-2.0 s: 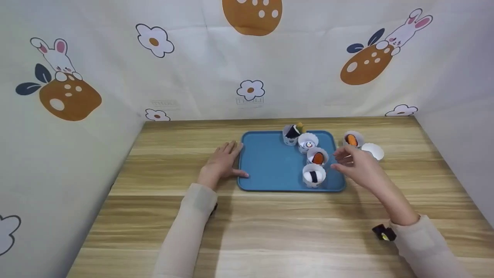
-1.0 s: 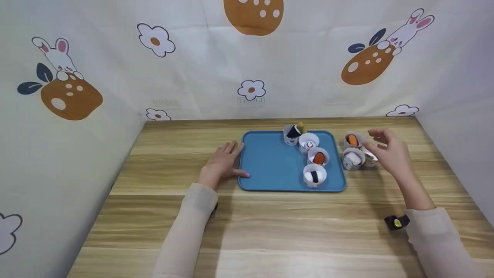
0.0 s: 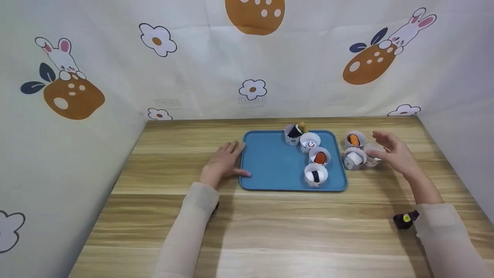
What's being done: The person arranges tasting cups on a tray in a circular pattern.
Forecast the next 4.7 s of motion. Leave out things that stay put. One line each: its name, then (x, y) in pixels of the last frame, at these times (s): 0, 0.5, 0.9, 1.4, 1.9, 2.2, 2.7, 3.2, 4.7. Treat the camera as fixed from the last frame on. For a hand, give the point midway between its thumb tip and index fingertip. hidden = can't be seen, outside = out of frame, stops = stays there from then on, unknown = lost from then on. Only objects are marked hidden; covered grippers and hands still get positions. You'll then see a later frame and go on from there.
white paper cup with green-topped sushi: (374, 154) (374, 154) (374, 154) (375, 154) (377, 153) (380, 150) (380, 147) (375, 146) (342, 148)
right hand: (368, 143) (370, 148) (369, 151) (369, 154) (371, 153) (375, 150) (377, 148) (371, 147) (337, 149)

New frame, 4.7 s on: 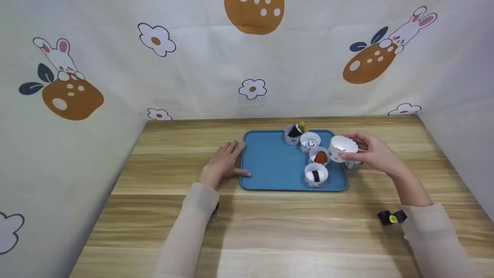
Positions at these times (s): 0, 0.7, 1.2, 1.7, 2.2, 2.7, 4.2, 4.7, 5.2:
white paper cup with green-topped sushi: (343, 148) (318, 153) (305, 157) (299, 159) (295, 162) (291, 170) (293, 175) stops
right hand: (338, 149) (313, 155) (298, 157) (292, 160) (287, 165) (284, 171) (286, 172) (293, 166) (301, 163)

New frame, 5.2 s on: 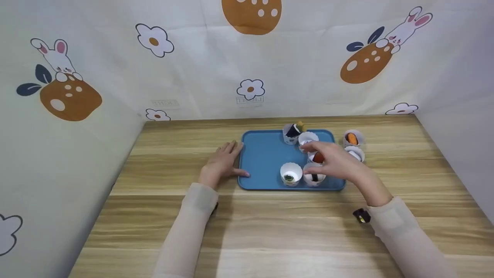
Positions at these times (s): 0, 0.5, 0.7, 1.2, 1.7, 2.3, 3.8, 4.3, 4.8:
right hand: (299, 162) (308, 160) (313, 158) (324, 152) (336, 147) (343, 146) (355, 154) (353, 157) (353, 159)

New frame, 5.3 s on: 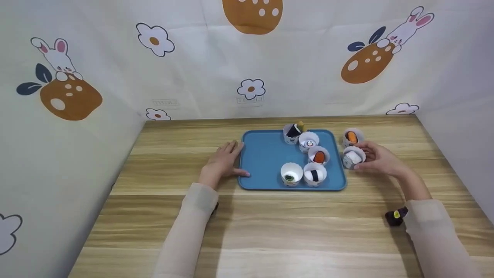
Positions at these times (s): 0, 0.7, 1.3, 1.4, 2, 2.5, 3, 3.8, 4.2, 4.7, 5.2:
white paper cup with white sushi: (354, 158) (354, 158) (355, 156) (354, 155) (353, 149) (349, 145) (343, 144) (329, 143) (321, 144) (307, 145) (292, 147)
right hand: (351, 159) (352, 159) (353, 157) (353, 156) (351, 151) (346, 147) (341, 144) (325, 143) (318, 144) (304, 146) (288, 147)

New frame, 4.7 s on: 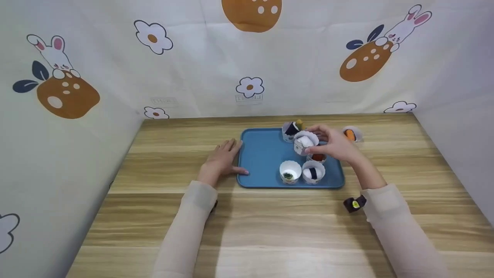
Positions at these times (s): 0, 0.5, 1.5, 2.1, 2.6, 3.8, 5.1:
white paper cup with white sushi: (306, 143) (291, 145) (272, 154) stops
right hand: (303, 144) (287, 145) (270, 154) (271, 158) (271, 153) (295, 131) (339, 112)

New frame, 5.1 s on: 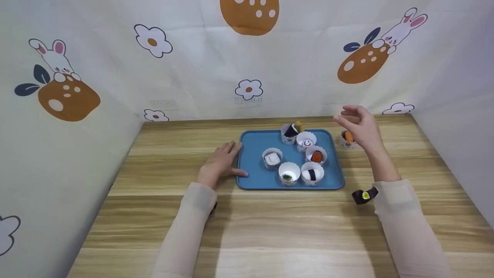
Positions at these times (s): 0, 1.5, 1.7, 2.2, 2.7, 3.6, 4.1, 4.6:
white paper cup with orange salmon sushi: (348, 138) (348, 138) (348, 138) (348, 138) (350, 138) (350, 137) (348, 134) (342, 130)
right hand: (337, 114) (350, 122) (349, 125) (347, 131) (345, 136) (346, 137) (344, 134) (338, 129)

